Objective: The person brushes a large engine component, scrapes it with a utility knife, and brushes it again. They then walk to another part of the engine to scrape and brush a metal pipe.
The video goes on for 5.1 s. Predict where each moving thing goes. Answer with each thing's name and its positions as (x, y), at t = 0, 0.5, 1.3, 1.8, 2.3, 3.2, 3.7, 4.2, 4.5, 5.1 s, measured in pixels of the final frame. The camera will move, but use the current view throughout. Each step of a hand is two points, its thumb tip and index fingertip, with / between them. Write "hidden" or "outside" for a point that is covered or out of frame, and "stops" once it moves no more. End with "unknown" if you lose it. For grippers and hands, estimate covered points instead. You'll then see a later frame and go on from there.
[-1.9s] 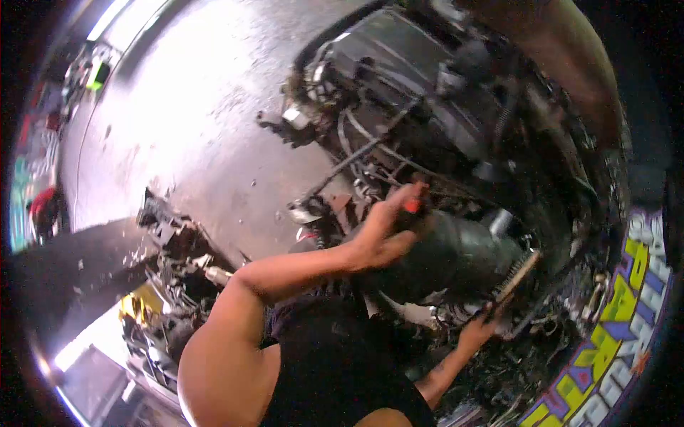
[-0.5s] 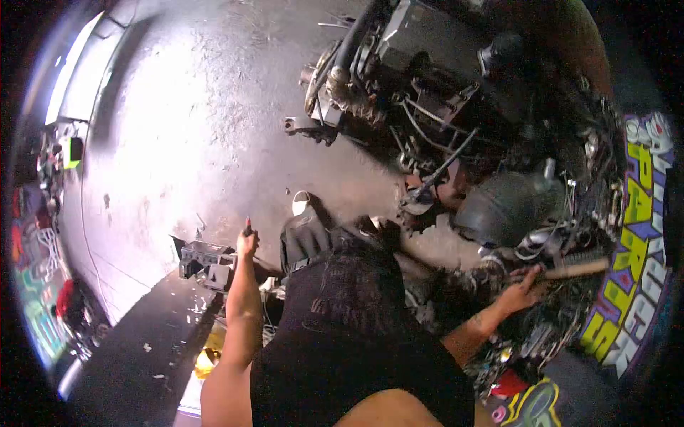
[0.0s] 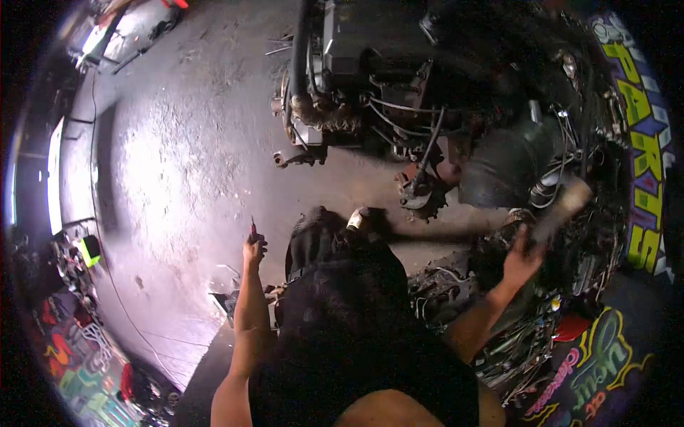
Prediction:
wooden-handled wire brush: (556, 217) (442, 234) (249, 321) (235, 322) (228, 323) (222, 317) (223, 310) stops
red and black utility knife: (253, 232) (224, 178) (221, 186) (184, 202) (198, 197) (187, 204) (190, 193) (191, 200) (186, 215) (189, 202)
left hand: (260, 234)/(262, 233) (228, 182)/(230, 184) (221, 195)/(220, 189) (182, 211)/(180, 209) (188, 204)/(198, 196) (185, 212)/(181, 208) (186, 200)/(189, 197) (188, 205)/(184, 202) (188, 221)/(181, 214) (184, 207)/(182, 204)
right hand: (531, 230)/(545, 224) (418, 258)/(431, 264) (237, 320)/(235, 322) (225, 313)/(225, 312) (221, 317)/(218, 319) (218, 311)/(214, 312) (212, 308)/(214, 304) stops

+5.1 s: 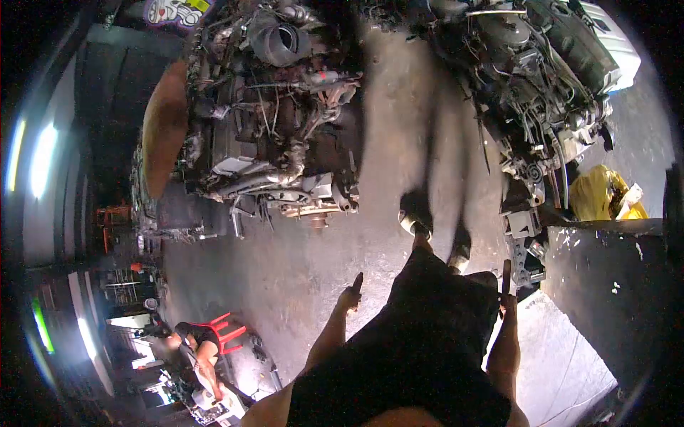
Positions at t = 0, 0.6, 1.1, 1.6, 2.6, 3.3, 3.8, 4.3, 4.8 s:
wooden-handled wire brush: (506, 282) (506, 274) (505, 281) (511, 291) (370, 248) (283, 202) (270, 225) (233, 204) (165, 130)
red and black utility knife: (357, 284) (354, 275) (353, 284) (347, 293) (315, 361) (290, 329) (270, 322) (234, 293) (247, 298)
left hand: (361, 291)/(359, 294) (359, 278)/(356, 286) (358, 283)/(357, 297) (351, 297)/(352, 304) (310, 353)/(323, 360) (293, 326)/(296, 329) (268, 315)/(277, 323) (237, 291)/(239, 295) (249, 298)/(249, 299)
right hand: (497, 293)/(496, 296) (496, 288)/(496, 290) (498, 289)/(499, 292) (503, 301)/(503, 302) (377, 264)/(383, 264) (287, 212)/(291, 203) (274, 235)/(280, 228) (235, 224)/(240, 219) (166, 137)/(171, 127)

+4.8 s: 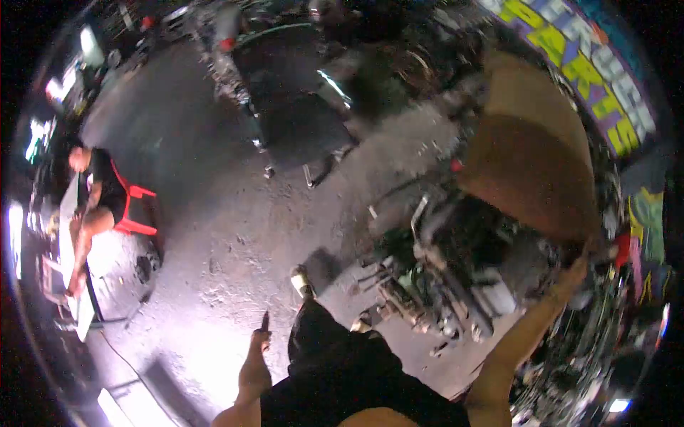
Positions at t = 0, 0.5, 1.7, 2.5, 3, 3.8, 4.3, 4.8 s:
wooden-handled wire brush: (587, 250) hidden outside (301, 45) (352, 134) (419, 171) (384, 285) (336, 372)
red and black utility knife: (265, 323) (217, 247) (215, 202) (215, 162) (256, 130) (398, 172) (351, 267) (302, 364)
brown striped cushion: (529, 155) (463, 12) (300, 82) (277, 88) (262, 79) stops
left hand: (271, 329)/(269, 331) (222, 253)/(220, 258) (220, 201)/(220, 206) (218, 164)/(219, 167) (252, 131)/(254, 136) (390, 179)/(395, 187) (340, 257)/(344, 278) (314, 350)/(315, 355)
right hand: (579, 247)/(580, 244) (507, 4)/(517, 3) (292, 3)/(290, 5) (295, 55)/(306, 56) (331, 141)/(345, 147) (367, 186)/(398, 193) (335, 253)/(342, 276) (298, 351)/(304, 369)

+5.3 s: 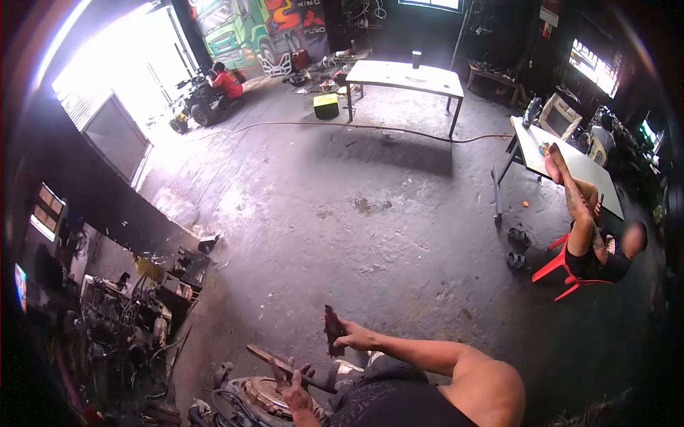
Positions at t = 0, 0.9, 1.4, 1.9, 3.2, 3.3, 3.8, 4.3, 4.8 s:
wooden-handled wire brush: (280, 365) (194, 373) (192, 370) (204, 401) outside outside outside outside outside
red and black utility knife: (332, 329) (216, 329) (175, 300) (159, 315) outside outside outside outside outside
left hand: (297, 368)/(275, 357) (210, 376)/(204, 370) (199, 360)/(201, 365) (198, 384)/(219, 400) outside outside outside outside outside
right hand: (332, 339)/(324, 328) (221, 335)/(222, 332) (178, 295)/(182, 298) (160, 310)/(165, 314) outside outside outside outside outside

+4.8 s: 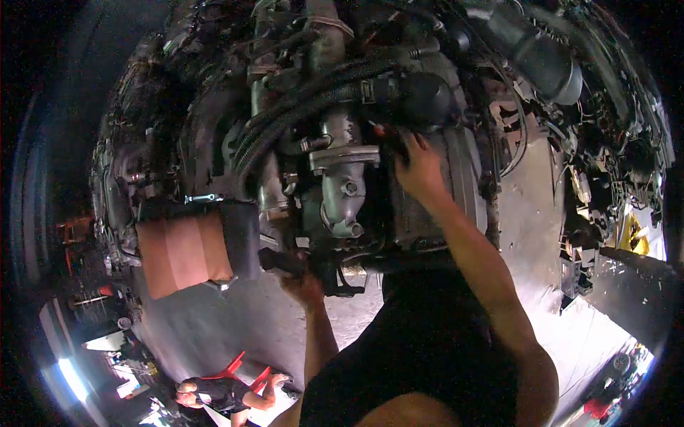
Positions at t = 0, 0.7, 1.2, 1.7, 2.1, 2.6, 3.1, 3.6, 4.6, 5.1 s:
left hand: (300, 253)/(295, 249) (302, 253)/(292, 249) (301, 253)/(294, 253) (300, 261)/(290, 252) (304, 258)/(297, 252) (304, 254)/(297, 250) (311, 259)/(300, 252) (302, 261)/(294, 253) (305, 263)/(294, 257) (311, 268)/(295, 254)
right hand: (399, 156)/(402, 128) (401, 156)/(393, 128) (397, 160)/(384, 135) (399, 161)/(386, 135) (393, 159)/(381, 133) (390, 150)/(379, 126) (389, 153)/(378, 130) (390, 150)/(378, 130) (387, 143)/(378, 121) (388, 147)/(377, 123)

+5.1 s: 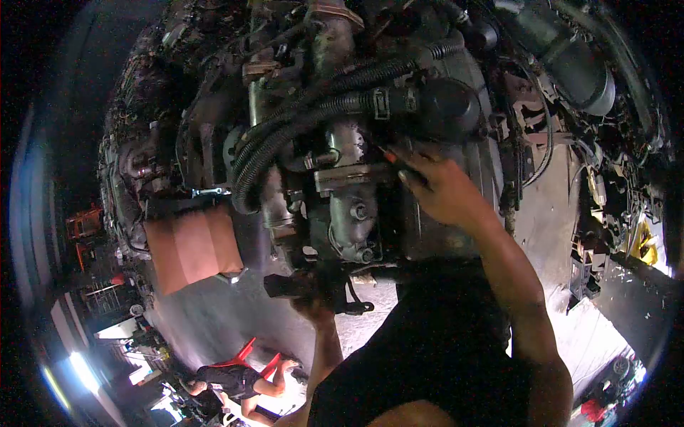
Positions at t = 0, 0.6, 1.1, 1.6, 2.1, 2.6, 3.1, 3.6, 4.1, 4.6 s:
red and black utility knife: (401, 164) (394, 170) (394, 164) (392, 158) (390, 150) (389, 150) (383, 159) (374, 142) (390, 185) (415, 168)
left hand: (319, 285)/(303, 271) (320, 278)/(306, 268) (301, 283)/(301, 269) (323, 276)/(310, 266) (306, 282)/(305, 270) (318, 280)/(307, 270) (303, 284)/(302, 269) (294, 285)/(300, 271) (317, 279)/(305, 270) (312, 277)/(302, 273)
right hand: (404, 168)/(392, 140) (400, 174)/(388, 147) (404, 171)/(390, 144) (399, 168)/(387, 145) (397, 160)/(385, 138) (396, 160)/(384, 137) (392, 168)/(378, 141) (390, 160)/(378, 134) (402, 187)/(385, 159) (418, 172)/(411, 150)

